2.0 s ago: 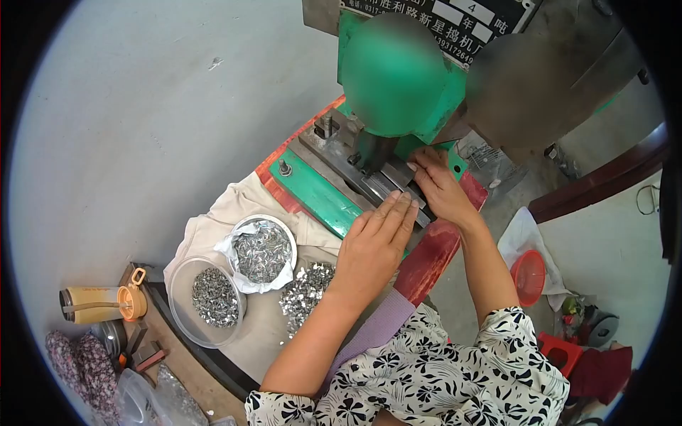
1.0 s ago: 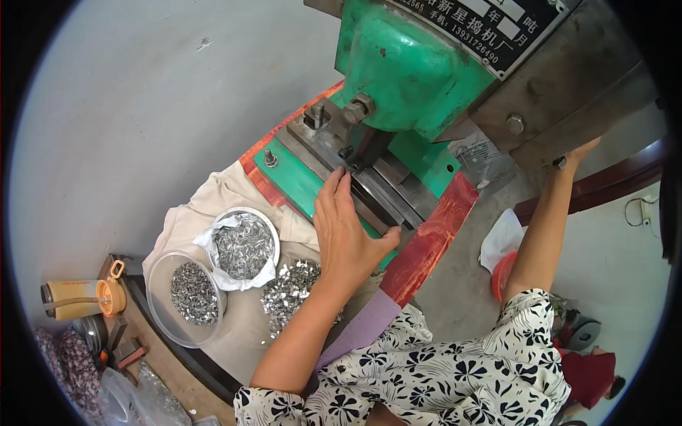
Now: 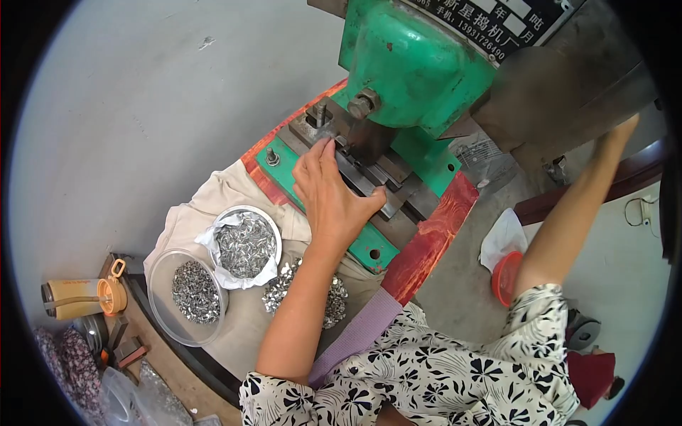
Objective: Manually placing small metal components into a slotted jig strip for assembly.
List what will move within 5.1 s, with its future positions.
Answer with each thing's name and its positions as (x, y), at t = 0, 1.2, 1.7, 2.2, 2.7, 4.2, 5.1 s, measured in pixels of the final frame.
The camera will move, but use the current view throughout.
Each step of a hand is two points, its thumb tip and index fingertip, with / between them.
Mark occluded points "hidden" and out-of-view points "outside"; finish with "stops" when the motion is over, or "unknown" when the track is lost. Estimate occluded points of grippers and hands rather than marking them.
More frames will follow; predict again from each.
slotted metal jig strip: (360, 180) (361, 181) (363, 185) (376, 198) (391, 193) (232, 281) (337, 352)
plain flat metal cover bar: (363, 176) (363, 177) (365, 181) (380, 194) (395, 188) (222, 281) (405, 268)
left hand: (372, 191)/(329, 142) (371, 188)/(329, 138) (373, 197)/(332, 146) (389, 226)/(346, 173) (393, 247)/(360, 195) (215, 294)/(220, 270) (333, 351)/(338, 349)
right hand: (629, 77)/(622, 72) (613, 90)/(608, 83) (624, 78)/(619, 72) (610, 95)/(604, 86) (426, 158)/(423, 153) (264, 267)/(254, 242) (418, 256)/(418, 250)

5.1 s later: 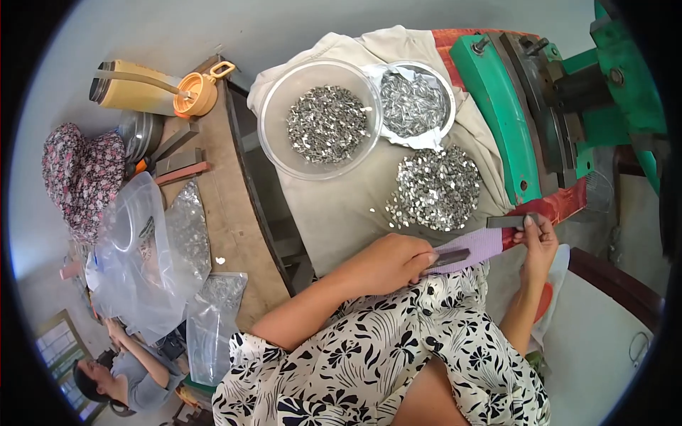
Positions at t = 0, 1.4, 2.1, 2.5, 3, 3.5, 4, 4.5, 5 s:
slotted metal jig strip: (439, 260) (421, 254) stops
plain flat metal cover bar: (511, 222) hidden (498, 216) stops
left hand: (431, 258)/(429, 259) (358, 220)/(364, 212) (376, 228)/(377, 217) (379, 228)/(378, 220) (376, 234)/(378, 222) (379, 234)/(381, 220) (388, 235)/(384, 226) (375, 240)/(376, 230) (378, 239)/(378, 227)
right hand: (526, 218)/(526, 214) (432, 230)/(431, 221) (434, 232)/(435, 223) (434, 268)/(434, 257) (432, 266)/(434, 256) (435, 249)/(437, 246) (410, 195)/(404, 180) (441, 236)/(437, 226) (410, 235)/(411, 229)

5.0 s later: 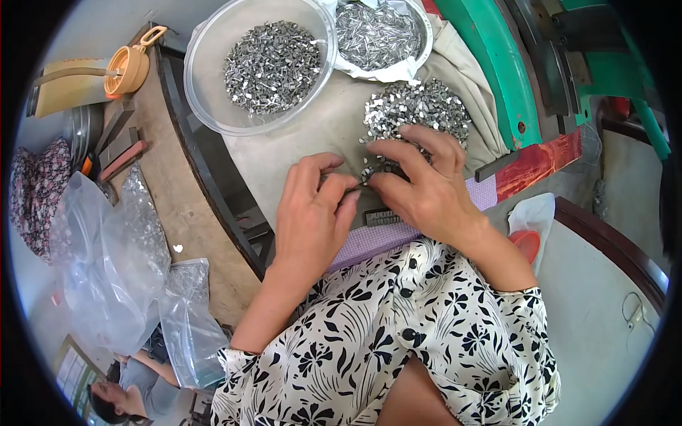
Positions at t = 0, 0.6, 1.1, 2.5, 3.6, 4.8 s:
left hand: (348, 198)/(347, 184) (341, 203)/(341, 191) (356, 194)/(357, 183) (360, 194)/(359, 184) (368, 233)/(366, 223) (372, 228)/(372, 216)
right hand: (387, 190)/(386, 183) (381, 195)/(380, 190) (403, 194)/(400, 189) (408, 203)/(412, 198) (400, 233)/(394, 225) (398, 225)/(400, 217)

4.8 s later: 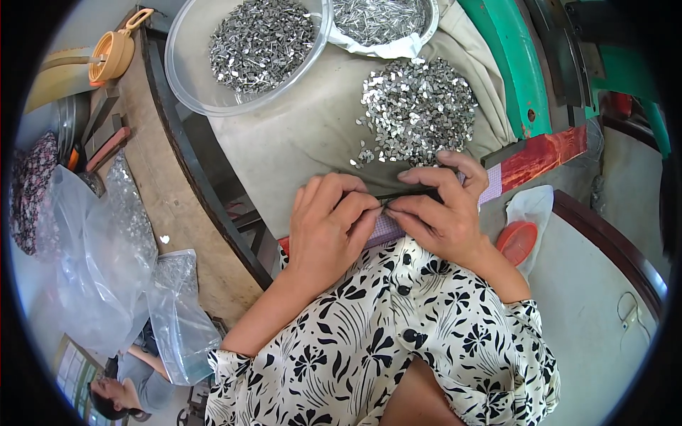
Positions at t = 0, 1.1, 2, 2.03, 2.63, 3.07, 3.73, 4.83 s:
left hand: (370, 217)/(370, 204) (368, 221)/(366, 208) (335, 181)/(335, 170) (335, 179)/(335, 167) (343, 165)/(340, 157) (332, 166)/(331, 156) (341, 169)/(340, 160) (355, 195)/(349, 188)
right hand: (397, 214)/(400, 205) (398, 183)/(402, 178) (389, 178)/(393, 170) (392, 182)/(397, 174) (409, 186)/(409, 180) (404, 188)/(401, 178) (399, 178)/(394, 170) (427, 186)/(423, 175)

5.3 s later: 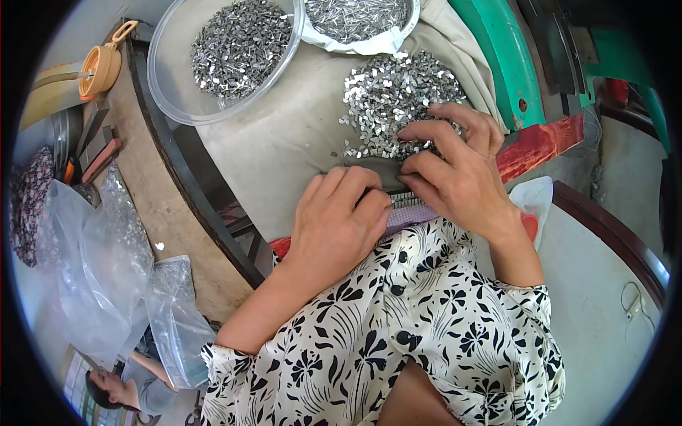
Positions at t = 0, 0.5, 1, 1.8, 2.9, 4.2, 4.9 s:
slotted metal jig strip: (401, 198) (398, 200) (393, 198) (385, 203) (385, 203) (415, 197) (373, 211)
left hand: (381, 212)/(378, 204) (376, 214)/(374, 203) (374, 217)/(371, 202) (327, 187)/(331, 173) (354, 179)/(352, 170) (403, 212)/(408, 195) (361, 221)/(357, 201)
right hand: (413, 177)/(420, 172) (420, 210)/(423, 200) (410, 214)/(412, 206) (366, 158)/(367, 150) (431, 208)/(434, 198) (433, 210)/(432, 203) (417, 179)/(416, 170)

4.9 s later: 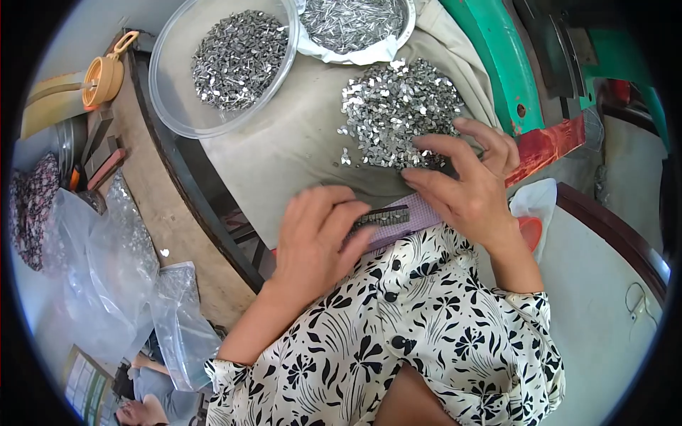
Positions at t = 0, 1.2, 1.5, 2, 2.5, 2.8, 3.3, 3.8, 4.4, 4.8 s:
left hand: (361, 228)/(357, 209) (370, 231)/(367, 216) (307, 206)/(306, 194) (324, 197)/(320, 188) (317, 205)/(313, 197) (364, 116)/(367, 101) (383, 27)/(387, 18) (355, 238)/(367, 218) (344, 243)/(341, 216) (339, 240)/(336, 219)
right hand: (416, 186)/(414, 178) (415, 226)/(418, 218) (388, 208)/(385, 202) (367, 197)/(364, 192) (401, 73)/(399, 59) (429, 199)/(429, 186) (408, 225)/(405, 218) (418, 229)/(420, 220) (414, 230)/(408, 224) (406, 229)/(408, 216)

